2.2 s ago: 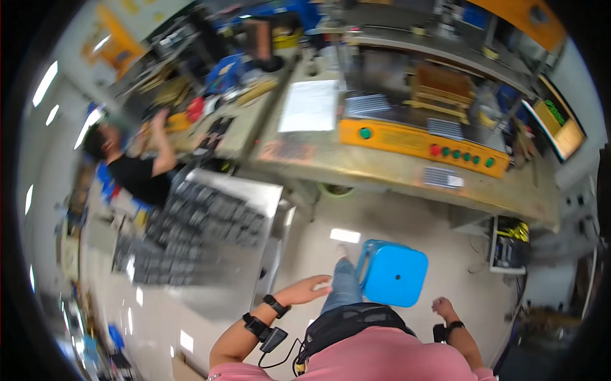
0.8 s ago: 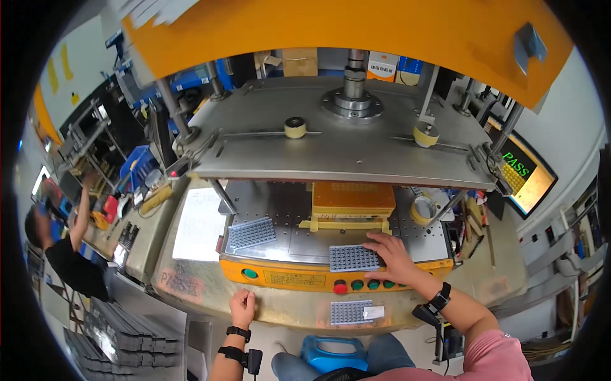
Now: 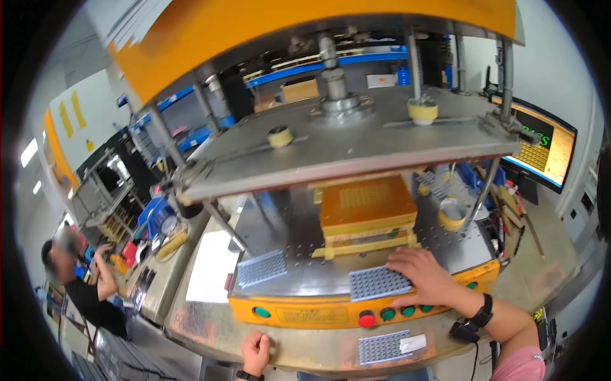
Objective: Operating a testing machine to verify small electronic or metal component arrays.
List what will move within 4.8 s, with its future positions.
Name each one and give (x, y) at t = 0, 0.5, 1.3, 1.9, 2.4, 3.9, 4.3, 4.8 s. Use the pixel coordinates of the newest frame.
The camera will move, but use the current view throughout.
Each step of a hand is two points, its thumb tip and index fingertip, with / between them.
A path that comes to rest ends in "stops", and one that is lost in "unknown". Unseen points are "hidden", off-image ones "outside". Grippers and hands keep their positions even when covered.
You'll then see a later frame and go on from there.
left hand: (267, 337)/(263, 346) (268, 328)/(266, 338) (276, 336)/(273, 345) (275, 373)/(276, 380) outside unknown
right hand: (393, 306)/(391, 266) (401, 290)/(398, 255) (413, 288)/(415, 253) (403, 305)/(397, 275) outside unknown

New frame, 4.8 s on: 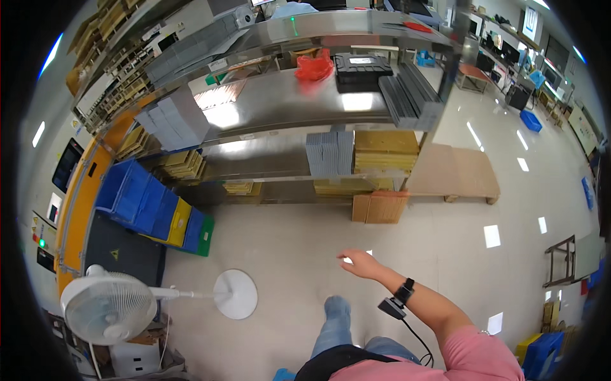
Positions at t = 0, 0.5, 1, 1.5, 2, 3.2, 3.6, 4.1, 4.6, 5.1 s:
single perforated blue-grey panel: hidden (324, 143) (315, 141) (280, 179) (283, 203) (302, 165) (303, 163) (300, 164) hidden hidden
tall stack of blue-grey panels: (316, 155) (316, 155) (316, 155) (316, 155) (316, 155) (316, 155) (316, 155) (316, 155) (306, 166) (301, 164)
left hand: (305, 360)/(306, 361) (292, 353)/(296, 355) (298, 368)/(301, 370) (273, 244)/(281, 245) (271, 204)/(281, 201) (277, 162)/(279, 167) (286, 157)/(291, 162) (293, 154)/(297, 158) (300, 162)/(305, 167) (292, 160)/(297, 167)
right hand: (340, 266)/(339, 259) (323, 162)/(319, 151) (320, 156)/(315, 148) (305, 175)/(295, 174) (310, 222)/(297, 209) (310, 165)/(306, 169) (309, 157)/(306, 164) (326, 186)/(323, 187) (317, 188)/(326, 190) (312, 189)/(315, 190)

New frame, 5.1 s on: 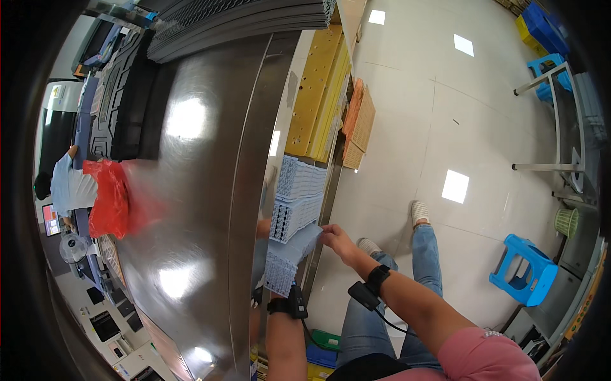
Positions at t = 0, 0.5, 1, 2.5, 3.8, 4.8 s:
tall stack of blue-grey panels: (289, 259) (287, 269) (294, 281) (541, 245) (560, 339) hidden
left hand: (267, 255)/(277, 247) (272, 260)/(284, 252) (284, 267)/(299, 259) (552, 206)/(544, 218) (562, 331)/(553, 333) (552, 350)/(545, 352)
right hand: (322, 235)/(320, 227) (302, 226)/(315, 214) (303, 238)/(317, 236) (531, 208)/(500, 202) (555, 338)/(558, 326) unknown

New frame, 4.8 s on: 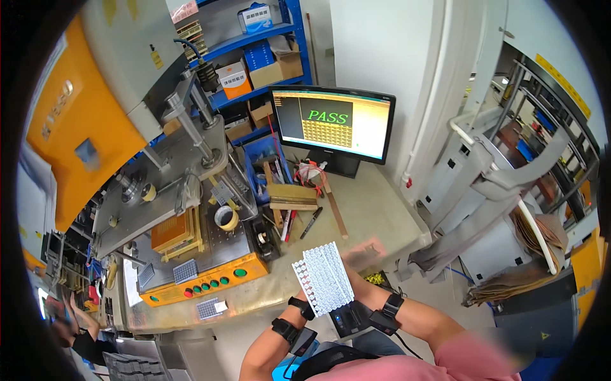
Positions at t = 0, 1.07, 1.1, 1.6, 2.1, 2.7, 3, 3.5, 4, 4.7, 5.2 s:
tall stack of blue-grey panels: (324, 278) (323, 263) (323, 262) (322, 261) (327, 240) stops
left hand: (310, 267)/(328, 268) (306, 241)/(324, 244) (306, 241)/(323, 244) (301, 243)/(320, 244) (277, 231)/(292, 228) (279, 299)/(291, 308) (231, 334)/(229, 339) (200, 319)/(201, 325) (197, 320)/(200, 327) (204, 321)/(204, 324) (192, 314)/(196, 318)
right hand: (336, 257)/(311, 258) (333, 240)/(320, 249) (333, 240)/(320, 249) (330, 243)/(320, 251) (347, 215)/(338, 215) (404, 253)/(397, 258) (342, 337)/(343, 342) (336, 367)/(336, 368) (309, 362)/(311, 363) (319, 336)/(324, 335) (196, 283)/(189, 268)

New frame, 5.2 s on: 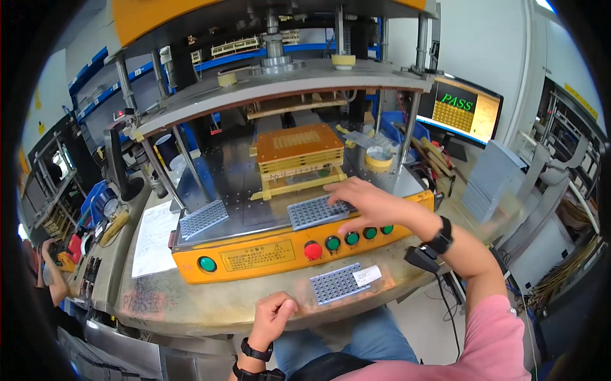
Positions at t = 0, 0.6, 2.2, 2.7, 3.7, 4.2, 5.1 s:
small stack of blue-grey panels: hidden hidden hidden (498, 156) (365, 269) (361, 281) (365, 284)
left hand: (293, 302)/(293, 310) (297, 309)/(300, 313) (274, 301)/(276, 295) (278, 299)/(280, 294) (329, 267)/(375, 268) (358, 305)/(369, 277) (360, 291)/(367, 280)
right hand: (341, 231)/(335, 204) (336, 225)/(331, 210) (423, 147)/(428, 126) (490, 159)/(503, 149) (384, 256)/(362, 229) (401, 255)/(398, 222) (388, 287)/(378, 276)

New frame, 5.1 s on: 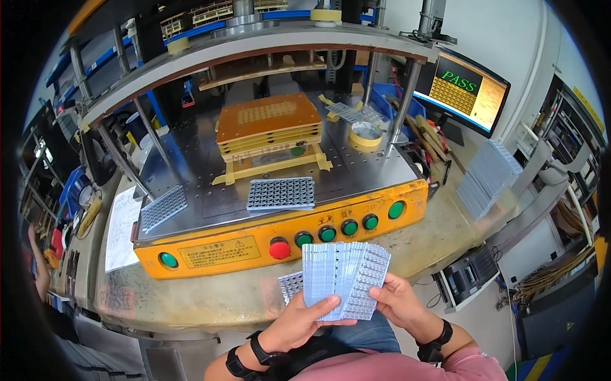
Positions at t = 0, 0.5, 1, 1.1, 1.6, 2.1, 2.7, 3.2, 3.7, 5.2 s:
small stack of blue-grey panels: (344, 280) (342, 280) (310, 275) (295, 253) (286, 183) (276, 188) stops
small stack of blue-grey panels: hidden hidden hidden hidden hidden hidden hidden hidden (494, 156) (327, 267)
left hand: (335, 295)/(345, 279) (327, 292)/(340, 279) (315, 309)/(318, 276) (292, 294)/(295, 258) (258, 203)/(284, 154) (263, 219)/(272, 155) (235, 163)/(258, 160) (214, 178)/(229, 165) (188, 263)/(186, 229) (327, 304)/(341, 270)
right hand: (369, 289)/(359, 274) (367, 290)/(354, 275) (324, 289)/(321, 241) (334, 266)/(332, 211) (347, 188)/(340, 160) (292, 215)/(279, 151) (311, 143)/(301, 148) (302, 160)/(310, 143) (489, 164)/(506, 148) (372, 272)/(360, 241)

